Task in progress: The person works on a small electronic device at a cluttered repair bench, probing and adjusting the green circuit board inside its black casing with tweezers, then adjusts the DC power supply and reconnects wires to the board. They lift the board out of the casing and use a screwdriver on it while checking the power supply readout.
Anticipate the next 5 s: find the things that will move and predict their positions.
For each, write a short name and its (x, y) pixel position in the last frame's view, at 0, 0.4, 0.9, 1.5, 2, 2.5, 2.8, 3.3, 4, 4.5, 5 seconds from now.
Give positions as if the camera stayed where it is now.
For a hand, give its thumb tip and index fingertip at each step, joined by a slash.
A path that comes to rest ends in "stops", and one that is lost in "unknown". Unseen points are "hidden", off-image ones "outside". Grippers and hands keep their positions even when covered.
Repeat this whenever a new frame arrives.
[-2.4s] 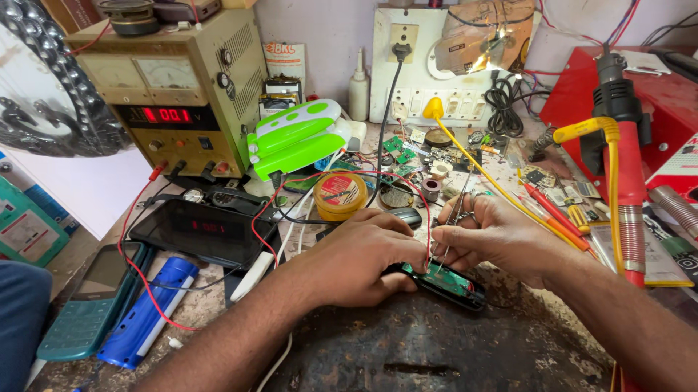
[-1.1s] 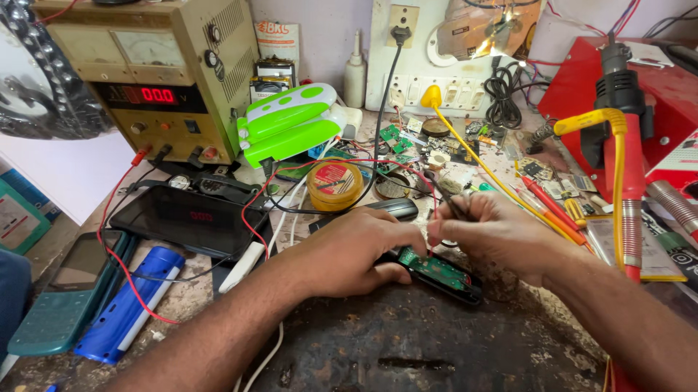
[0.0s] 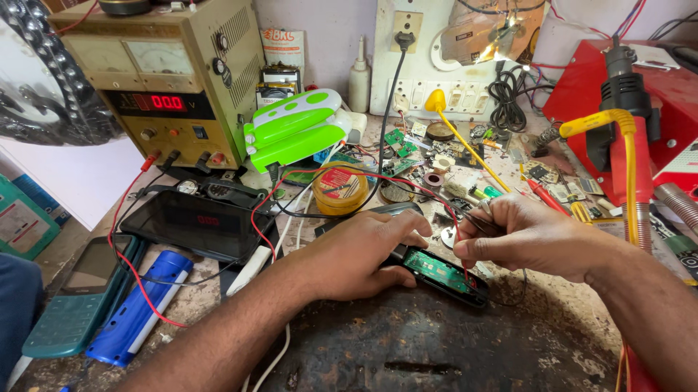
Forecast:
metal tweezers: (473, 220) (479, 217) (480, 217) (492, 192) (515, 187) (513, 189) (516, 189) (532, 188) (521, 190) stops
red power supply lead wire: (376, 175) (385, 173) (382, 176) (392, 166) (406, 162) (402, 163) (401, 164) (413, 167) (403, 168) stops
left hand: (413, 287)/(424, 230) (414, 282)/(424, 229) (416, 288)/(431, 240) (219, 124)/(200, 119) (177, 169)/(166, 162) (173, 164)/(167, 149) (167, 165)/(163, 148) (171, 152)/(152, 146) (152, 131)/(143, 137) (150, 132)/(147, 143) (149, 138)/(139, 148)
right hand: (461, 251)/(461, 253) (461, 249)/(464, 254) (462, 249)/(466, 253) (480, 227)/(481, 229) (496, 221)/(501, 227) (493, 221)/(495, 225) (498, 223)/(498, 227) (515, 222)/(513, 227) (505, 223)/(502, 228) stops

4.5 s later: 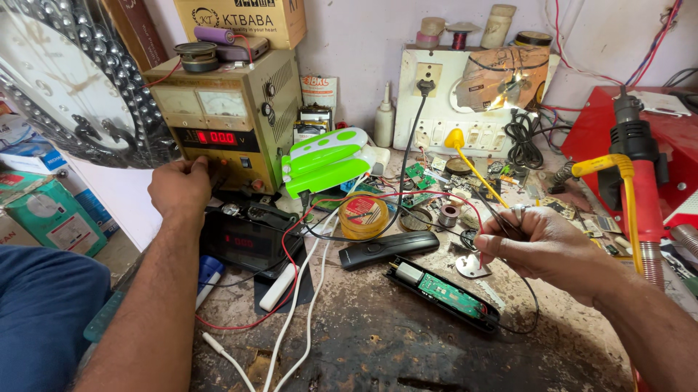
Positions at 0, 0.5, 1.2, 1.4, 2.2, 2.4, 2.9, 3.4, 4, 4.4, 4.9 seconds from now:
left hand: (205, 160)/(201, 168) (204, 164)/(195, 172) (215, 192)/(193, 192) (216, 196)/(194, 193) (222, 197)/(198, 191) (220, 193)/(200, 190) (206, 186)/(187, 194) (204, 192)/(190, 187) (204, 187)/(196, 185) (205, 185)/(201, 185) (209, 184)/(198, 193)

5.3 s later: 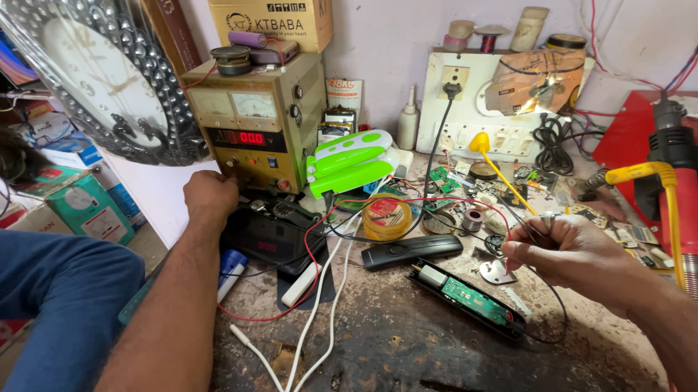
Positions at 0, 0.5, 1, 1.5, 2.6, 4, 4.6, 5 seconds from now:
metal tweezers: (523, 225) (526, 226) (521, 230) (526, 228) (514, 227) (543, 237) (532, 253) (518, 262)
red power supply lead wire: (423, 199) (424, 200) (421, 201) (423, 199) (417, 197) (434, 206) (429, 210) (419, 213)
left hand: (239, 176)/(228, 184) (236, 172)/(230, 189) (231, 173)/(215, 183) (273, 166)/(188, 133) (269, 161)/(194, 137) (249, 168)/(206, 162) (460, 320)/(464, 254) (449, 321)/(456, 270)
right hand: (507, 245)/(510, 253) (508, 245)/(512, 253) (500, 249)/(507, 259) (507, 247)/(509, 255) (496, 251)/(500, 257) (520, 260)/(527, 267) (506, 280)/(509, 280) (495, 289)/(503, 294)

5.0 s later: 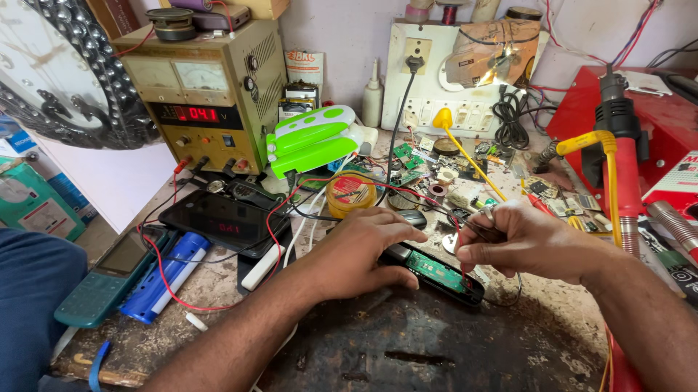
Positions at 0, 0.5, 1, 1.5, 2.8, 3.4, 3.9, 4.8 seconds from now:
metal tweezers: (478, 228) (478, 229) (479, 226) (477, 228) (476, 219) (451, 211) stops
red power supply lead wire: (384, 184) (386, 186) (387, 184) (386, 184) (388, 182) (381, 171) (377, 170) (375, 169)
left hand: (414, 287)/(421, 238) (418, 278)/(421, 238) (418, 277)/(422, 234) (417, 277)/(423, 234) (417, 276)/(423, 233) (416, 284)/(412, 243) (414, 278)/(412, 248) (412, 277)/(414, 254)
right hand: (457, 254)/(464, 259) (455, 256)/(462, 261) (457, 250)/(461, 252) (453, 257)/(464, 264) (457, 245)/(460, 247) (438, 235)/(436, 237) (433, 238)/(431, 238) (428, 239)/(428, 239)

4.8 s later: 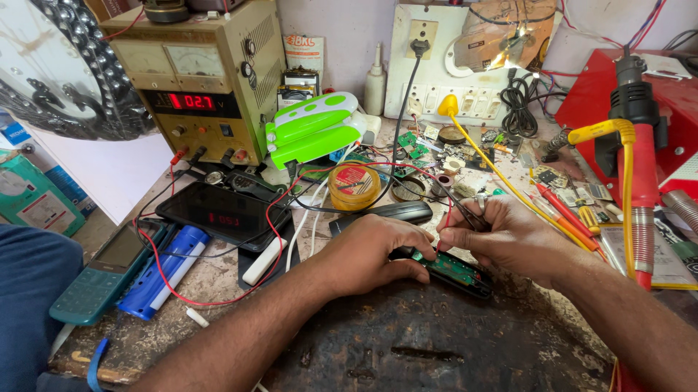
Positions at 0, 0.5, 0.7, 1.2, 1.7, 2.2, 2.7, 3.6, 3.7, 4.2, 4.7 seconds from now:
metal tweezers: (462, 209) (523, 171) (500, 178) (465, 221) (458, 224) (457, 225) (458, 225) (464, 219) stops
left hand: (427, 282)/(429, 257) (425, 292)/(425, 264) (426, 291)/(426, 264) (422, 289)/(422, 265) (420, 288)/(420, 264) (423, 291)/(423, 267) (422, 293)/(423, 266) (425, 310)/(426, 272) (427, 320)/(425, 273) (424, 329)/(426, 269) (425, 327)/(425, 269)
right hand: (443, 240)/(443, 239) (527, 160)/(503, 187) (501, 181)/(483, 205) (457, 213)/(458, 227) (451, 214)/(451, 228) (445, 222)/(450, 232) stops

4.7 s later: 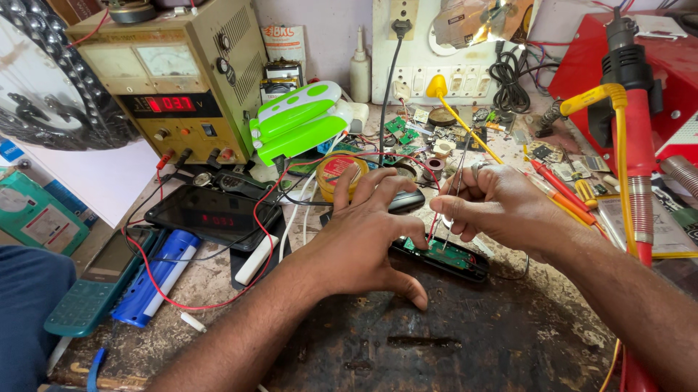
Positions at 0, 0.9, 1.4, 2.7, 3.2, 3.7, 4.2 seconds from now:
metal tweezers: (452, 195) (453, 193) (463, 184) (448, 199) stops
right hand: (439, 203)/(444, 209) (435, 200)/(450, 209) (449, 185)/(450, 198) (433, 198)/(440, 210) stops

